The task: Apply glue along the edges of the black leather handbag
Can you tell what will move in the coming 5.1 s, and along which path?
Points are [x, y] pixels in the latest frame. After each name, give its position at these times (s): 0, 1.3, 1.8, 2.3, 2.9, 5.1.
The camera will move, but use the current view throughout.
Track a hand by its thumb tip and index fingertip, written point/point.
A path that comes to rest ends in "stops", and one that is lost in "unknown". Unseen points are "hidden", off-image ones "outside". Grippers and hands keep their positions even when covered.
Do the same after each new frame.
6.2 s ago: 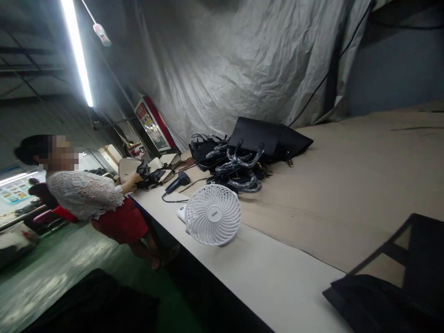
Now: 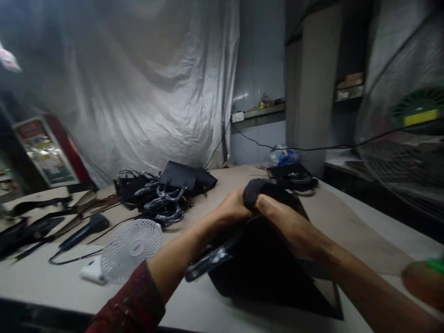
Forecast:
black leather handbag: [267, 259] [260, 269] [257, 266] [254, 259] [274, 285] [253, 272]
left hand: [263, 217]/[264, 205] [250, 226]/[250, 215] [258, 227]/[250, 224] [256, 219]/[253, 215] [256, 242]/[255, 216] [257, 218]/[266, 217]

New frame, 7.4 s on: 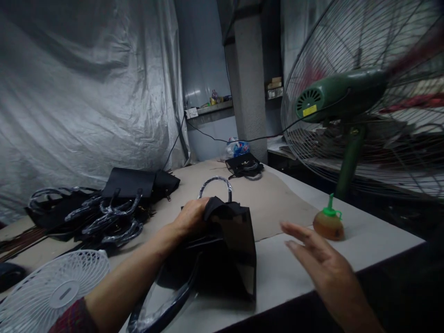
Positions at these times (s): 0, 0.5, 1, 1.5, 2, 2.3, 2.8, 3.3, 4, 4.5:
black leather handbag: [212, 250] [217, 258] [228, 277] [232, 297] [232, 301] [233, 302] stops
glue bottle with green nozzle: [328, 224] [328, 224] [330, 222] [343, 256] [326, 260] [315, 249] [306, 245] [306, 248] [301, 244] [303, 242]
left hand: [213, 217]/[218, 213] [227, 215]/[222, 219] [244, 234]/[239, 234] [250, 239]/[245, 238] [251, 240]/[249, 238] [251, 240]/[250, 238] stops
right hand: [287, 242]/[283, 227] [356, 234]/[359, 226] [320, 225]/[339, 219] [347, 266]/[346, 248] [335, 272]/[338, 252] [323, 254]/[327, 239] [314, 247]/[315, 239] [313, 250]/[311, 243] [310, 248]/[309, 240] [312, 246]/[311, 238]

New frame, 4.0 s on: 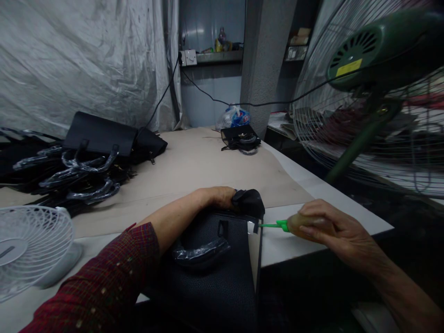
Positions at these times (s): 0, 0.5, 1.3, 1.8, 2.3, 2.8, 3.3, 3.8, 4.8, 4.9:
glue bottle with green nozzle: [308, 226] [311, 224] [312, 225] [308, 233] [312, 242] [315, 256] [317, 265] [320, 269] [326, 289] [327, 293]
right hand: [300, 226]/[299, 218] [302, 224]/[302, 216] [303, 224]/[304, 216] [302, 232]/[302, 223] [304, 239]/[304, 231] [308, 253]/[305, 245] [311, 264]/[308, 256] [314, 272]/[313, 263] [320, 296]/[317, 286] [320, 297]/[317, 287]

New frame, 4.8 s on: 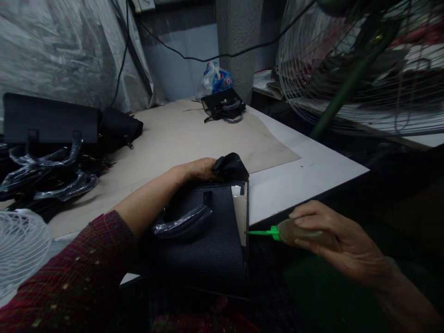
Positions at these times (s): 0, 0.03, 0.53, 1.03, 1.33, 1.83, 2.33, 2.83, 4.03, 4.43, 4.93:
black leather handbag: [196, 233] [196, 233] [195, 232] [196, 234] [198, 234] [198, 233] [194, 239] [192, 201] [195, 211] [194, 209] [194, 205]
glue bottle with green nozzle: [304, 234] [304, 237] [300, 216] [296, 199] [298, 199] [293, 183] [317, 194] [329, 204] [280, 199] [277, 192] [274, 194]
left hand: [222, 183]/[221, 180] [222, 183]/[221, 180] [222, 183]/[222, 180] [222, 183]/[223, 180] [222, 183]/[224, 180] [222, 183]/[224, 180] [219, 180]/[217, 177] [198, 150]/[199, 145] [188, 175]/[199, 171] [189, 176]/[199, 171] [188, 170]/[199, 165]
right hand: [299, 240]/[296, 233] [299, 241]/[296, 234] [294, 219]/[295, 213] [289, 200]/[290, 192] [290, 196]/[293, 188] [288, 187]/[291, 178] [307, 194]/[313, 184] [317, 204]/[328, 192] [274, 198]/[272, 195] [270, 196]/[267, 193] [267, 196]/[263, 194]

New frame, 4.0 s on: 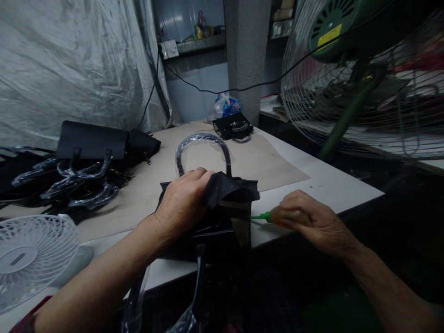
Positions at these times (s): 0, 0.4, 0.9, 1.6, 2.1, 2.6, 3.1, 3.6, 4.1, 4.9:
glue bottle with green nozzle: [287, 217] [284, 211] [282, 213] [288, 216] [289, 220] [290, 223] [289, 221] [293, 230] [295, 236] [301, 239]
right hand: [282, 217]/[280, 213] [278, 214]/[275, 211] [275, 214]/[271, 212] [281, 216]/[279, 211] [282, 219]/[281, 214] [283, 221]/[282, 218] [284, 219]/[281, 214] [286, 229]/[284, 224] [288, 232]/[284, 226] [294, 242]/[290, 235]

